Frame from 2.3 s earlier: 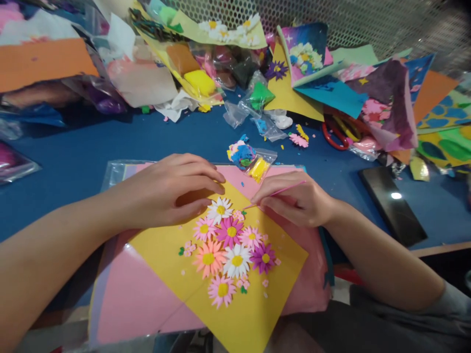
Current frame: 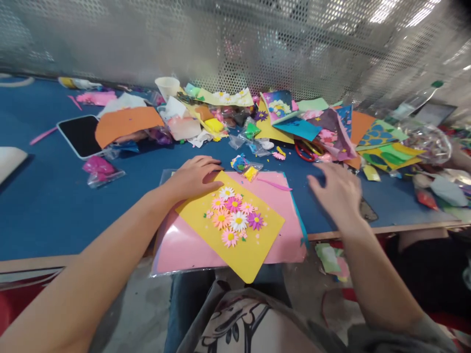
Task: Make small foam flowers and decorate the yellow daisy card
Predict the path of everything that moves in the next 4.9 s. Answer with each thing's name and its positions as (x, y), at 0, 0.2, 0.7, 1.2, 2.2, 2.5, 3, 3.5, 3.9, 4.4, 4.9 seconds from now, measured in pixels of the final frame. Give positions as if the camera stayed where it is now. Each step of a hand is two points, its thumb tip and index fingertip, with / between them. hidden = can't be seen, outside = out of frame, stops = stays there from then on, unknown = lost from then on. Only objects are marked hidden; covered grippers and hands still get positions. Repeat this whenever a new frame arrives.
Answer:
yellow card with foam daisies: (232, 220) (232, 220) (232, 220) (229, 203) (237, 183) (241, 179) (226, 151) (183, 119) (182, 121) (191, 128) (194, 127)
left hand: (224, 182)/(223, 170) (225, 182)/(223, 171) (222, 182)/(221, 174) (213, 163)/(207, 163) (215, 172)/(216, 171) (214, 168)/(216, 164) (203, 152)/(202, 144) (176, 137)/(165, 118) (175, 134)/(157, 116) (169, 140)/(131, 112) (173, 141)/(133, 109)
right hand: (311, 176)/(313, 166) (337, 193)/(352, 186) (334, 191)/(353, 180) (287, 198)/(277, 197) (283, 186)/(279, 189) (279, 185)/(280, 186) (298, 187)/(291, 190) (344, 201)/(358, 191) (354, 201)/(361, 185) (372, 195)/(356, 198) (373, 199)/(356, 201)

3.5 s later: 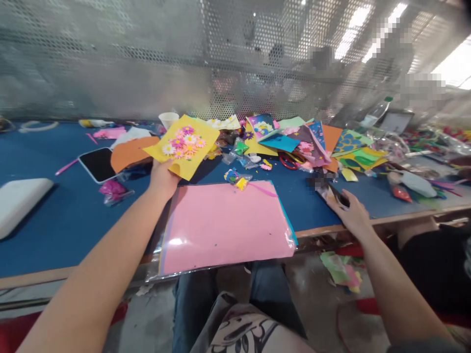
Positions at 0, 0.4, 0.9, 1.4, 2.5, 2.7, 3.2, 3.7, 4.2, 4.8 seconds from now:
yellow card with foam daisies: (183, 145) (183, 146) (190, 151) stops
left hand: (178, 160)/(169, 146) (178, 157)/(163, 145) (172, 163)/(142, 144) (175, 163)/(144, 141) (205, 179)/(217, 166) (196, 171)/(196, 151) (197, 173)/(198, 151) (198, 172)/(191, 149) (198, 171)/(189, 148) (197, 170)/(187, 146)
right hand: (327, 201)/(339, 191) (335, 200)/(340, 186) (348, 193)/(337, 197) (349, 196)/(337, 200) (350, 199)/(340, 203) (353, 198)/(342, 203) (352, 194)/(342, 198) (355, 199)/(346, 200) (348, 186)/(339, 187) (337, 178)/(326, 181)

